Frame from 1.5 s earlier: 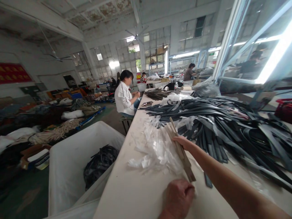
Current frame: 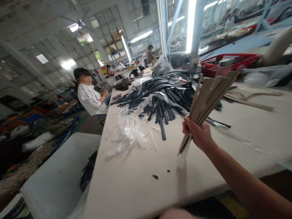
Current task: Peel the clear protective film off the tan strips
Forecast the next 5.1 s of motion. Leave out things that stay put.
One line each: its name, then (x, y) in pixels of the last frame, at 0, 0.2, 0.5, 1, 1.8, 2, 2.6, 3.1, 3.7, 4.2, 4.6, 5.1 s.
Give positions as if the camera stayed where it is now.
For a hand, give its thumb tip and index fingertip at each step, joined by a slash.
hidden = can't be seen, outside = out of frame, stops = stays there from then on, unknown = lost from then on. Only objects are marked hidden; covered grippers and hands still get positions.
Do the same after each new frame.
bundle of tan strips: (203, 109) (210, 113) (202, 120) (199, 124) (237, 146) (225, 166) (221, 177) (220, 182) (221, 180) (224, 184) (224, 186) (223, 184)
single tan strip: hidden hidden hidden hidden hidden hidden (197, 163) (196, 165) (196, 163) (200, 168) stops
clear film sleeve: (182, 159) (189, 164) (198, 163) (209, 173) (118, 126) (161, 138) (166, 142) (164, 144) (165, 144) (166, 143) (165, 144) (165, 146)
right hand: (184, 119)/(185, 122) (190, 121)/(189, 123) (188, 129)/(188, 131) (192, 130)/(191, 131) (226, 145)/(220, 153) (224, 175)/(224, 181) (220, 180)/(218, 179) (223, 183)/(217, 175) (222, 181)/(217, 174) (221, 186)/(220, 184) (223, 189)/(222, 185) (223, 188)/(221, 182)

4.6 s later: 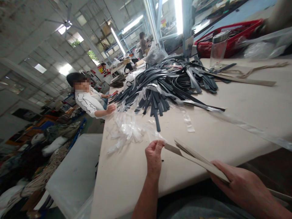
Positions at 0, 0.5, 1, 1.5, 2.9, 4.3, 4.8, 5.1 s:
bundle of tan strips: (214, 170) (213, 168) (208, 163) (206, 164) (176, 145) (160, 155) (174, 147) (182, 142)
single tan strip: (188, 157) (188, 155) (185, 153) (184, 154) (159, 143) (138, 162) outside hidden
clear film sleeve: (156, 136) (156, 138) (154, 138) (154, 139) (150, 138) (127, 159) outside hidden
left hand: (161, 141)/(164, 143) (163, 143)/(166, 146) (162, 143)/(163, 145) (163, 144)/(163, 145) (153, 139)/(159, 140) (132, 160)/(141, 160) outside outside
right hand: (212, 172)/(211, 169) (212, 171)/(211, 166) (211, 166)/(209, 162) (205, 167)/(205, 163) (169, 154)/(175, 162) (156, 165)/(161, 168) unknown

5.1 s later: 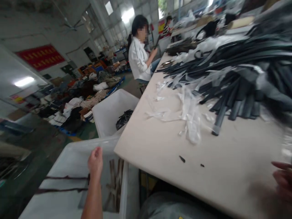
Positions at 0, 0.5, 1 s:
bundle of tan strips: (274, 180) outside outside
left hand: (103, 148)/(102, 146) (204, 150)/(205, 138) (186, 107)/(188, 101)

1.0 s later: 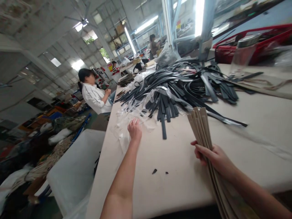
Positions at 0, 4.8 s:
bundle of tan strips: (208, 152) (130, 197)
left hand: (139, 127)/(139, 121) (129, 184)/(130, 180)
right hand: (196, 144)/(192, 145) (138, 123)/(141, 123)

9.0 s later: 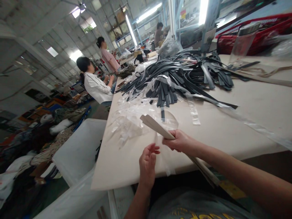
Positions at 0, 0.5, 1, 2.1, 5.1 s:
bundle of tan strips: (176, 144) (180, 141) (195, 159) (194, 159) (193, 146)
clear film sleeve: (167, 163) (173, 153) (161, 133) (163, 135) hidden
left hand: (154, 152)/(155, 145) (172, 154)/(173, 159) (159, 132)/(163, 134) (165, 134)/(165, 136) (103, 166)/(104, 161)
right hand: (163, 143)/(167, 144) (167, 137)/(173, 143) (193, 162)/(197, 172) (194, 166)/(196, 170) (187, 146)/(180, 149)

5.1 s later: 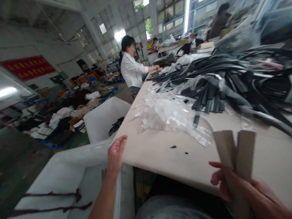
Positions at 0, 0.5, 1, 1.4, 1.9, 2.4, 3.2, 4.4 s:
bundle of tan strips: (237, 173) (237, 184) (288, 195) (220, 165) (215, 154) (256, 176) (270, 200) (224, 175)
clear film sleeve: hidden (209, 139) (203, 141) (203, 159) (206, 164) (196, 142) (203, 134) (195, 146)
left hand: (125, 141)/(126, 138) (205, 148)/(209, 154) (205, 144)/(204, 145) (198, 162)/(206, 164) (207, 165)/(206, 169) (201, 141)/(193, 145) (206, 132)/(200, 133) (213, 159)/(215, 164)
right hand: (229, 170)/(211, 167) (224, 178)/(218, 193) (273, 172)/(246, 176) (203, 152)/(196, 151) (203, 151)/(197, 145) (244, 166)/(230, 175) (260, 197)/(259, 211) (217, 177)/(214, 185)

